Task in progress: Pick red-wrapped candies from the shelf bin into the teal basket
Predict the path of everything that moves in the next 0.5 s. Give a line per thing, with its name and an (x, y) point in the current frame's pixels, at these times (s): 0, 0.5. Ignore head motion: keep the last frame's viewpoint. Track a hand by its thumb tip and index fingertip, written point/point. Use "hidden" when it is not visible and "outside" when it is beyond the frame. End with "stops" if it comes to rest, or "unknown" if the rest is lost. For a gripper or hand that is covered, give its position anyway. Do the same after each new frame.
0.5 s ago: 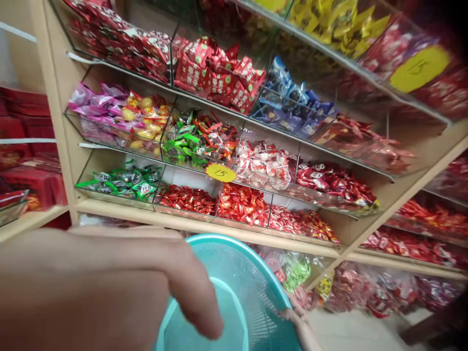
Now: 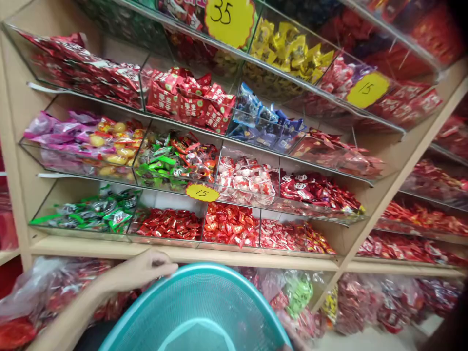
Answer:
left hand: (174, 275)/(167, 289) (195, 267)/(202, 269)

